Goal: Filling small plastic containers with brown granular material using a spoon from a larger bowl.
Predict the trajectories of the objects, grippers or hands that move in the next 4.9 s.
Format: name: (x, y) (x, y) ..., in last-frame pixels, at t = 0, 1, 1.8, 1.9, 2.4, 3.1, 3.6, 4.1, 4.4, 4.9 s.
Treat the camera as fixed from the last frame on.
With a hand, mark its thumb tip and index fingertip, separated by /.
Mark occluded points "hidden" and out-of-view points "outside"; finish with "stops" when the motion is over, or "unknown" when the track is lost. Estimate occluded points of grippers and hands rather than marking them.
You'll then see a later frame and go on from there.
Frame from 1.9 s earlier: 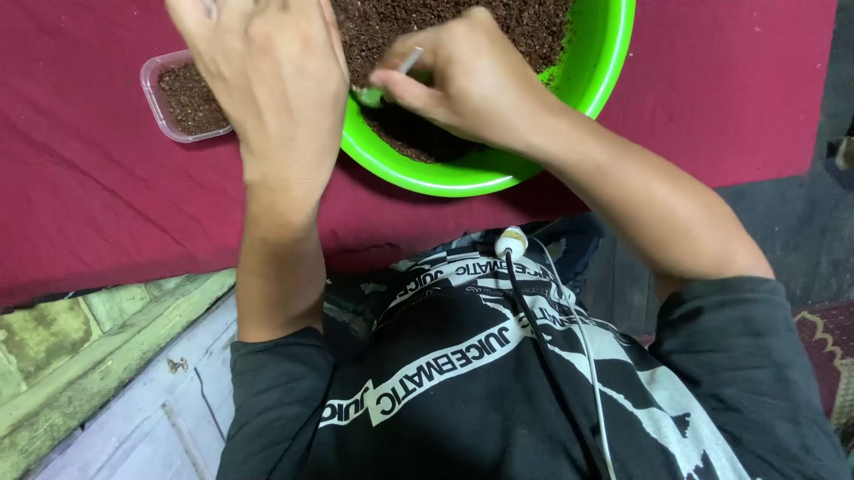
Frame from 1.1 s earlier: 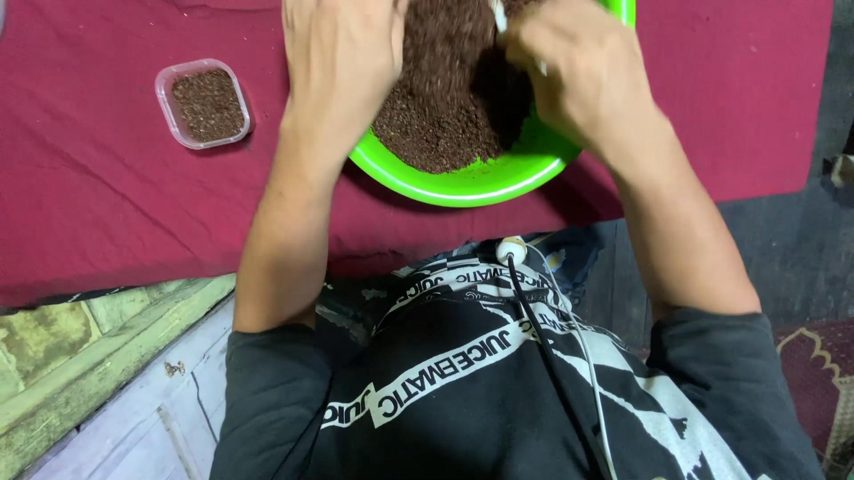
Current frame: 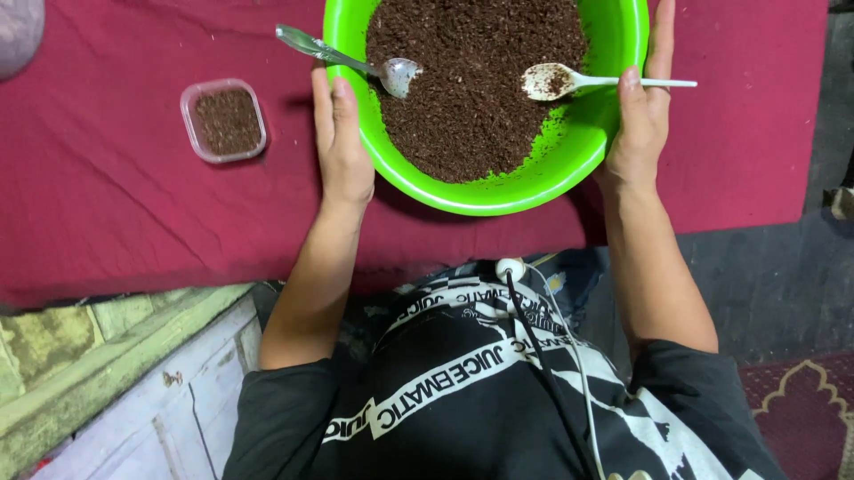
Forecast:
green plastic bowl: (486, 69) (561, 4) (663, 14) (662, 13) (672, 10) (660, 24) stops
white plastic spoon: (594, 81) (657, 44) (749, 71) (743, 74) (751, 74) (721, 66) stops
metal spoon: (355, 63) outside outside outside outside outside stops
small clear square container: (223, 121) (223, 121) (223, 121) (223, 121) (223, 121) (223, 121) (223, 121) (223, 121) (222, 111) (335, 88)
left hand: (337, 93)/(317, 72) outside outside outside outside (470, 46)/(477, 2) (325, 111)/(318, 54) (210, 162)/(116, 106) (243, 153)/(154, 90) (349, 133)/(285, 40)
right hand: (630, 68)/(669, 1) (721, 29)/outside (814, 68)/outside (809, 69)/outside (805, 77)/(788, 64) (792, 70)/outside (497, 134)/(505, 77) (263, 147)/(210, 51) (248, 146)/(210, 47) (351, 130)/outside

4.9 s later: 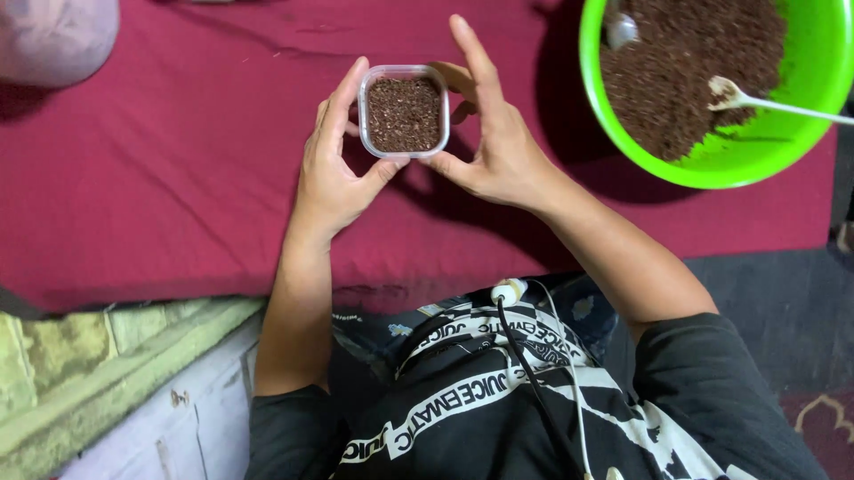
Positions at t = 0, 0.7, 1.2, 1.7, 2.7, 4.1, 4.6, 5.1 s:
white plastic spoon: (771, 104) (771, 104) (751, 108) (834, 90) (508, 113) (499, 142) (503, 130) (506, 123)
small clear square container: (403, 112) (661, 73) (641, 68) (642, 62) (438, 114) (457, 151) (455, 134) (454, 125)
left hand: (409, 155)/(360, 67) (658, 124)/(657, 11) (649, 115)/(632, 21) (650, 117)/(631, 16) (446, 161)/(436, 72) (463, 200)/(462, 110) (468, 179)/(451, 92) (473, 168)/(447, 83)
right hand: (413, 152)/(462, 24) (744, 116)/(838, 48) (782, 99)/(770, 104) outside (538, 102)/(536, 102) (525, 114)/(511, 135) (531, 108)/(517, 125) (533, 115)/(523, 121)

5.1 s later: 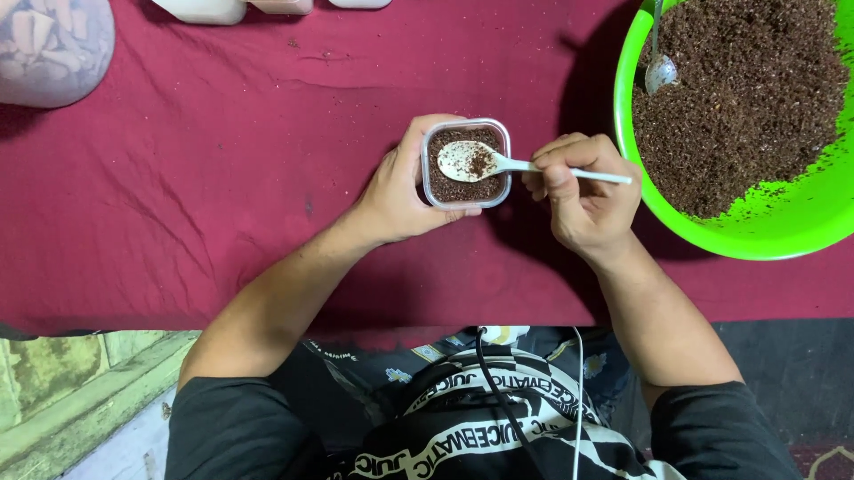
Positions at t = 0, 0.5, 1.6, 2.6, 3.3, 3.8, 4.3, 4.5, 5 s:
white plastic spoon: (523, 165) (510, 180) outside outside (552, 186) (557, 167) (529, 161) (544, 167) (544, 171)
small clear square container: (466, 164) (459, 152) (666, 163) (607, 174) (470, 168) (466, 156) (468, 148) (484, 169) (488, 177)
left hand: (484, 212)/(460, 120) (484, 198)/(443, 115) (668, 226)/(670, 113) (606, 235)/(610, 127) (420, 197)/(502, 109) (412, 166)/(488, 104) (405, 127)/(492, 106) (448, 150)/(516, 130) (459, 152)/(521, 144)
right hand: (554, 163)/(542, 166) (504, 207)/(518, 192) outside outside (604, 198)/(580, 189) (613, 188)/(592, 173) (575, 158)/(561, 157) (595, 158)/(578, 157) (584, 158)/(572, 159)

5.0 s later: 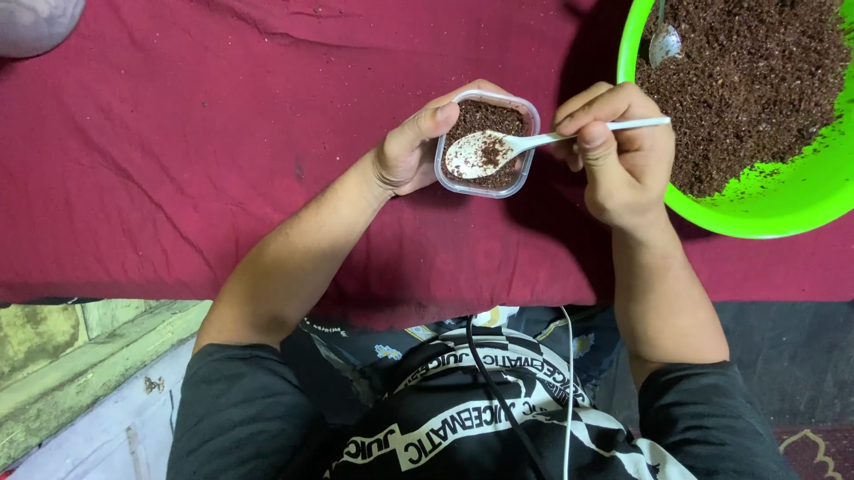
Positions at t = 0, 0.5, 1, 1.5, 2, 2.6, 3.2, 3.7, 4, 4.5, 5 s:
white plastic spoon: (544, 139) (539, 129) (528, 132) (524, 140) (534, 146) (537, 130) (595, 119) (836, 155) (770, 158) (817, 149) (714, 113)
small clear square container: (487, 143) (481, 140) (477, 125) (482, 112) (479, 115) (484, 124) (509, 109) (663, 132) (668, 134) (652, 131) (545, 126)
left hand: (458, 113)/(522, 110) (448, 108)/(518, 104) (438, 96)/(503, 84) (441, 91)/(503, 69) (438, 83)/(499, 70) (443, 96)/(507, 80) (470, 74)/(529, 64) (654, 101)/(671, 87) (670, 109)/(665, 88) (639, 100)/(655, 86) (512, 101)/(557, 80)
right hand: (587, 125)/(574, 128) (586, 116)/(573, 120) (561, 154)/(557, 137) (545, 167)/(548, 151) (573, 149)/(564, 146) (580, 136)/(566, 130) (652, 120)/(627, 117) outside (786, 147)/(781, 156) outside/(844, 149) (781, 101)/(752, 109)

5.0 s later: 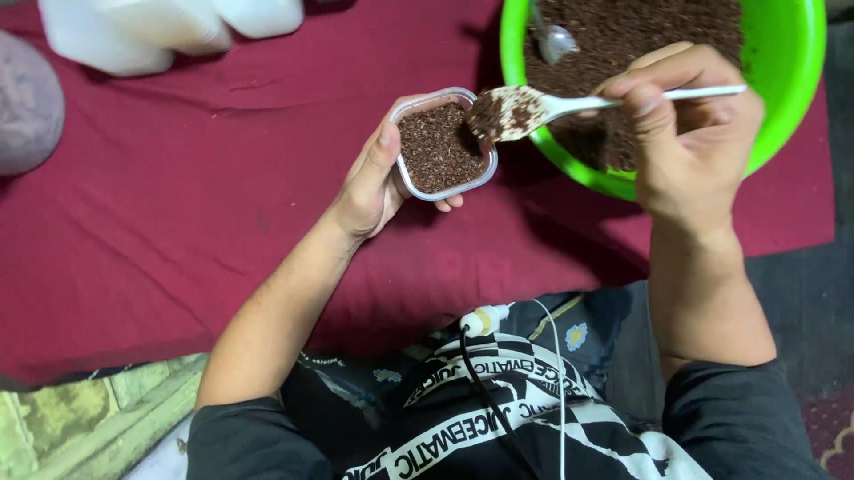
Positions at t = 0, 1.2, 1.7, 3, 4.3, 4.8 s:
white plastic spoon: (587, 103) (440, 163) (441, 185) (442, 169) stops
small clear square container: (443, 144) (390, 166) (393, 170) (394, 147) (402, 150) (393, 163)
left hand: (394, 131)/(453, 101) (342, 152)/(404, 128) (341, 152)/(408, 130) (349, 150)/(388, 103) (363, 159)/(388, 105) (343, 149)/(402, 122)
right hand: (632, 82)/(622, 91) (463, 169)/(465, 159) (460, 207)/(461, 189) (456, 193)/(462, 179) (453, 190)/(457, 173) (470, 168)/(459, 166)

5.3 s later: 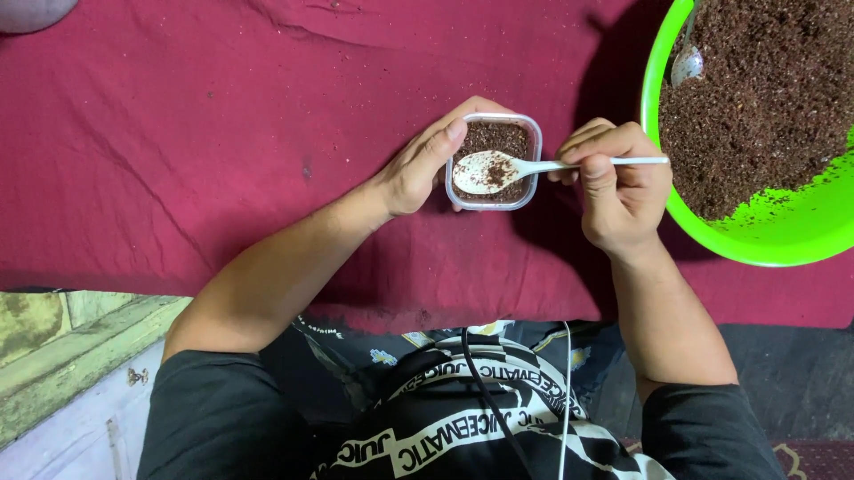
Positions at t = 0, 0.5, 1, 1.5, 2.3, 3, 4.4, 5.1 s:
white plastic spoon: (547, 167) (554, 150) (546, 172) (560, 175) (674, 180) (803, 200) (634, 174) (566, 177)
small clear square container: (494, 163) (493, 167) (490, 175) (498, 183) (541, 153) (754, 181) (551, 153) (519, 126)
left hand: (461, 122)/(527, 122) (461, 122)/(526, 130) (460, 125)/(526, 141) (471, 252)/(512, 146) (543, 213)/(550, 112) (739, 247)/(767, 133) (553, 216)/(541, 101) (533, 175)/(501, 81)
right hand: (595, 154)/(568, 160) (599, 147)/(577, 146) (592, 154)/(565, 163) (611, 169)/(587, 168) (743, 203)/(703, 188) (829, 194)/(821, 207) (645, 248)/(648, 224) (569, 223)/(583, 198)

